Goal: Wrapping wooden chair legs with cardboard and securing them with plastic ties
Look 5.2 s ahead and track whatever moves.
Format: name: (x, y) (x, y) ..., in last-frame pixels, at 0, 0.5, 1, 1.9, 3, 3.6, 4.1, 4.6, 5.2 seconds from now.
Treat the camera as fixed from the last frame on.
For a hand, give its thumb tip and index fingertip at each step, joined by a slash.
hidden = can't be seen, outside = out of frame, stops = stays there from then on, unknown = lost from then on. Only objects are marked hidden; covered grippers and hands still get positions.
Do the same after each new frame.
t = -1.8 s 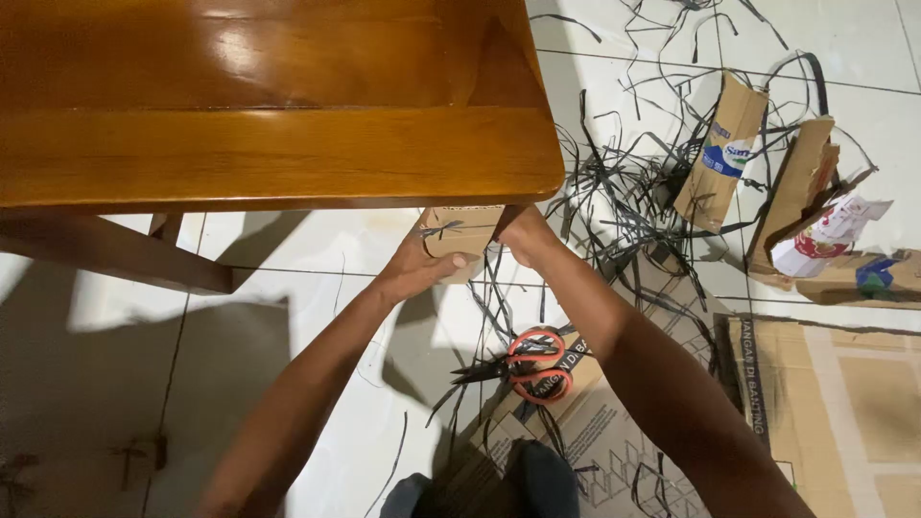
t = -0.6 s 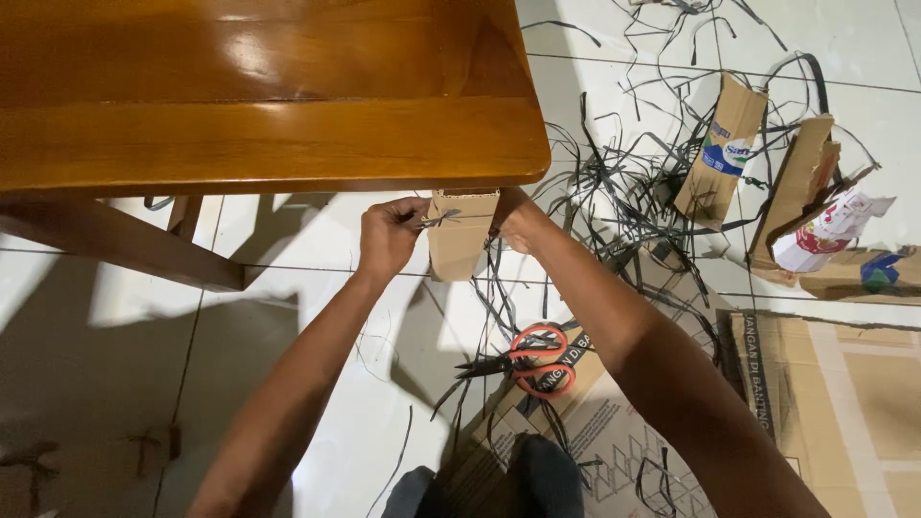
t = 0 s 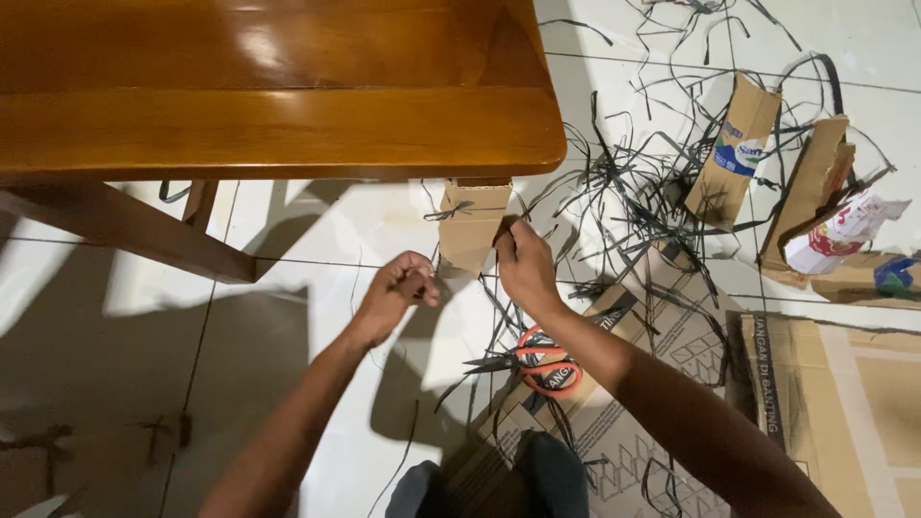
thin black plastic tie: (439, 276) (471, 264) (454, 274) (449, 268) (466, 250) (461, 252) (462, 252) (472, 252) (478, 266)
left hand: (422, 271)/(431, 270) (454, 260)/(458, 266) (454, 258)/(455, 261) (440, 272)/(441, 273) (428, 210)/(431, 206) (450, 234)/(460, 213) (454, 230)/(464, 215) (443, 184)/(440, 184) (475, 254)/(477, 265)
right hand: (508, 235)/(498, 229) (489, 274)/(481, 256) (460, 313)/(443, 290) (467, 286)/(459, 274) (470, 267)/(469, 260) (487, 257)/(485, 257) (490, 256)/(490, 255) (490, 265)/(490, 263) (482, 273)/(487, 271)

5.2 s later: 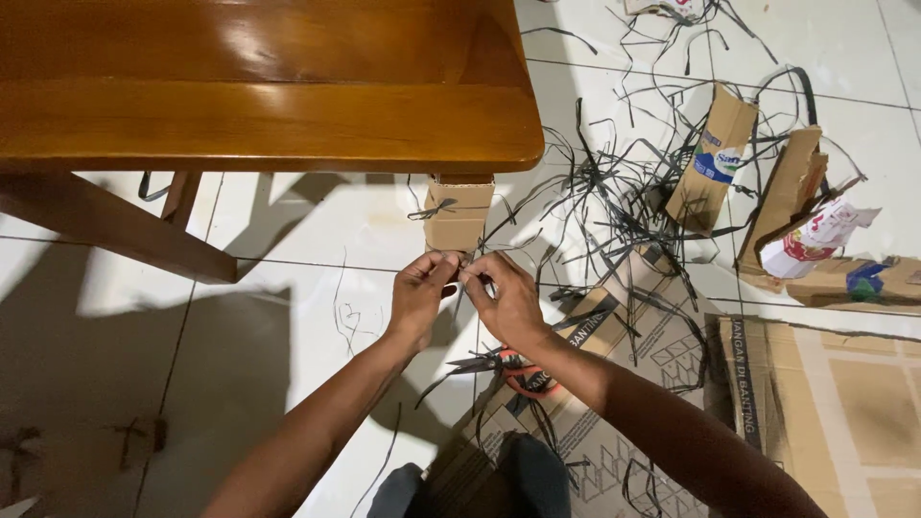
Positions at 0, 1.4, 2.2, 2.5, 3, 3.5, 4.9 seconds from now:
thin black plastic tie: (460, 268) (470, 268) (479, 255) (476, 261) (477, 277) (477, 277) (463, 286)
left hand: (458, 255)/(460, 266) (453, 282)/(454, 299) (476, 279)/(472, 287) (477, 274)/(471, 288) (470, 279)/(473, 293) (474, 274)/(471, 287) (480, 297)/(488, 301)
right hand: (465, 275)/(469, 272) (494, 266)/(485, 255) (492, 274)/(495, 278) (486, 298)/(483, 291) (491, 311)/(484, 304) (485, 318)/(478, 299) (499, 313)/(495, 315)

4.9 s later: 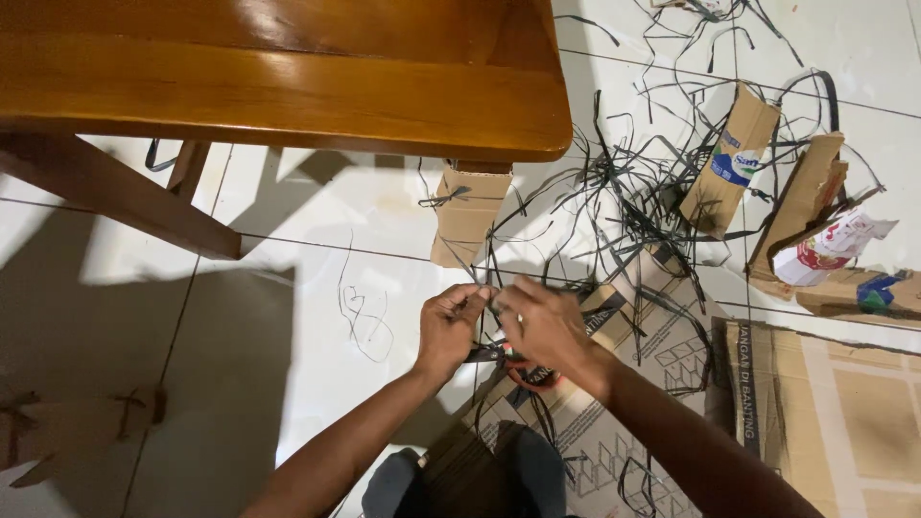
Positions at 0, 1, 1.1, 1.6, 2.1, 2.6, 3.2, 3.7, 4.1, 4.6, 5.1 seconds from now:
thin black plastic tie: (472, 276) (470, 259) (471, 259) (472, 250) (466, 244) (470, 254) (474, 253) (486, 240) (476, 241) (465, 246) (466, 244)
left hand: (489, 289)/(497, 293) (477, 295)/(480, 289) (476, 294)/(478, 286) (448, 258)/(463, 256) (456, 247)/(479, 258) (486, 272)/(475, 277) (470, 280)/(469, 294) (482, 277)/(480, 291) (503, 285)/(508, 279) (493, 275)/(483, 291) (469, 254)/(463, 273)
right hand: (507, 306)/(503, 308) (485, 262)/(472, 258) (485, 267)/(473, 262) (485, 260)/(483, 261) (484, 261)/(482, 266) (493, 265)/(491, 272) (509, 263)/(509, 265) (513, 224)/(515, 227) (516, 217)/(519, 222) (494, 205)/(490, 201) (484, 201)/(483, 200)

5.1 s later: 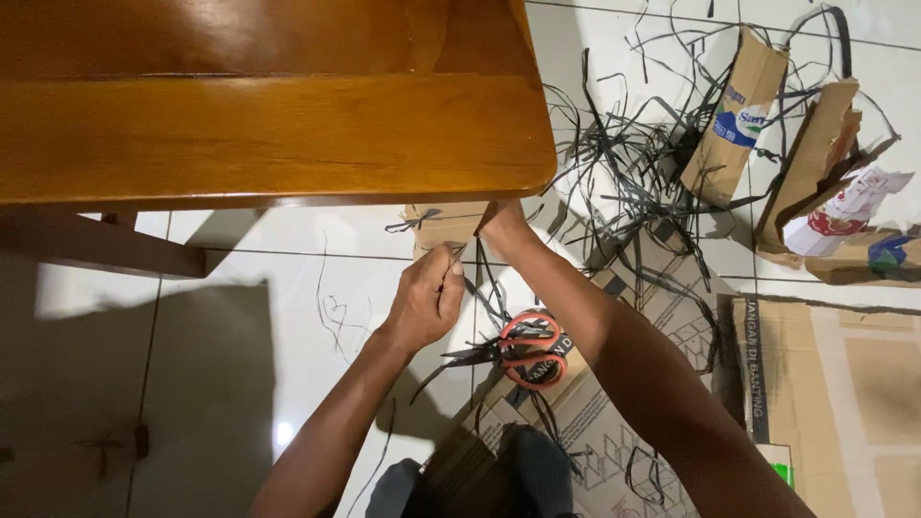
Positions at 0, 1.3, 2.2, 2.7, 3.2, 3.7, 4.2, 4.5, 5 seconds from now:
thin black plastic tie: (452, 246) (453, 246) (464, 249) (461, 251) (464, 260) stops
left hand: (454, 264)/(450, 284) (461, 272)/(451, 291) (466, 277)/(452, 294) (463, 282)/(466, 301) (470, 282)/(485, 299) (468, 273)/(475, 260) (461, 263)/(474, 255) (466, 255)/(465, 260) (461, 258)/(457, 266)
right hand: (468, 191)/(468, 190) (480, 213)/(490, 213) (481, 254)/(479, 246) (477, 250)/(473, 249) (485, 265)/(467, 258) (479, 260)/(473, 261) (480, 259)/(477, 266) (483, 260)/(482, 267) (481, 258)/(485, 254)

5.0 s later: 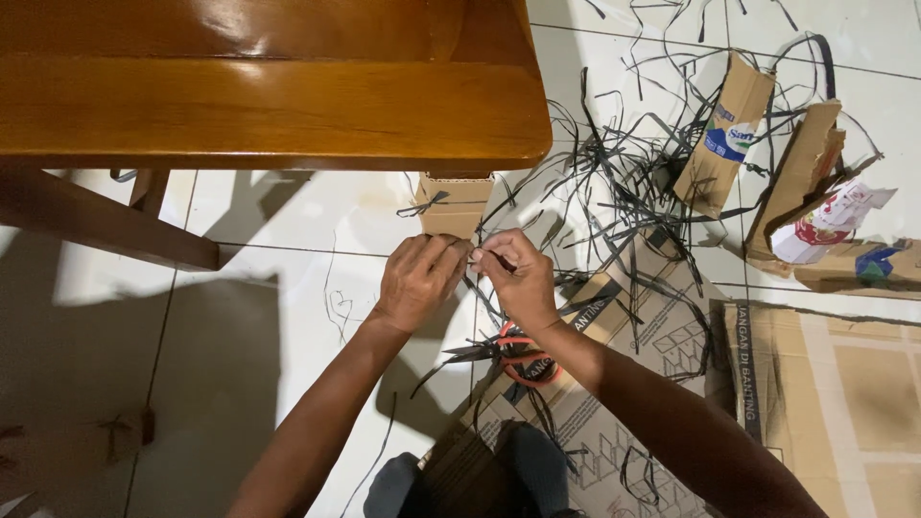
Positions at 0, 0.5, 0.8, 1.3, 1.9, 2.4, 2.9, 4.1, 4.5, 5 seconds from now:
left hand: (463, 250)/(459, 257) (464, 252)/(462, 252) (459, 263)/(459, 255) (455, 262)/(447, 270) (436, 258)/(433, 270) (458, 261)/(454, 269) (466, 257)/(464, 265) (432, 297)/(446, 292) (465, 316)/(469, 310) (465, 343)/(470, 335)
right hand: (481, 252)/(485, 248) (478, 258)/(473, 248) (473, 263)/(464, 254) (471, 264)/(466, 257) (497, 236)/(496, 233) (490, 256)/(478, 254) (485, 248)/(483, 253) (508, 315)/(495, 306) (476, 324)/(467, 316) (489, 376)/(482, 373)

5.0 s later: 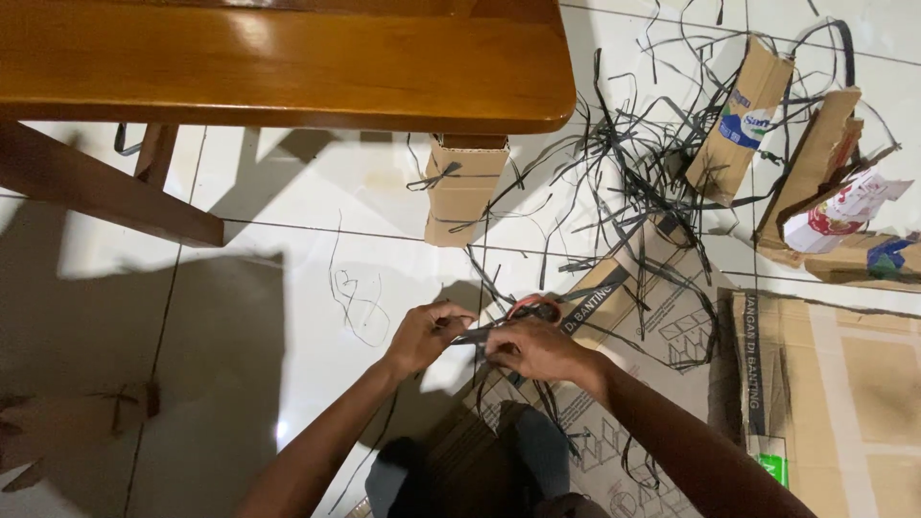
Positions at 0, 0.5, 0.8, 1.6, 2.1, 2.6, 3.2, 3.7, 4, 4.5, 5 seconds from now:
orange-handled scissors: (521, 319) (510, 337) (550, 339) (611, 315) (618, 311) stops
thin black plastic strand: hidden hidden hidden hidden (589, 369) (639, 284) (584, 277) (536, 240) (517, 211) (513, 218) (523, 215)
left hand: (470, 321)/(475, 314) (525, 446)/(538, 428) (533, 457)/(542, 456) (390, 501)/(393, 454) outside outside (537, 350)/(539, 327) (500, 293)/(499, 274) (512, 271)/(507, 260) (512, 247)/(501, 242) (511, 260)/(508, 250)
right hand: (493, 355)/(486, 352) (544, 344)/(516, 322) (561, 356)/(555, 332) (621, 317)/(612, 292) (582, 354)/(580, 350) (633, 286)/(638, 275) (604, 278)/(594, 272) (547, 243)/(545, 238) (533, 218)/(522, 213) (534, 229)/(519, 216) (551, 211)/(534, 206)

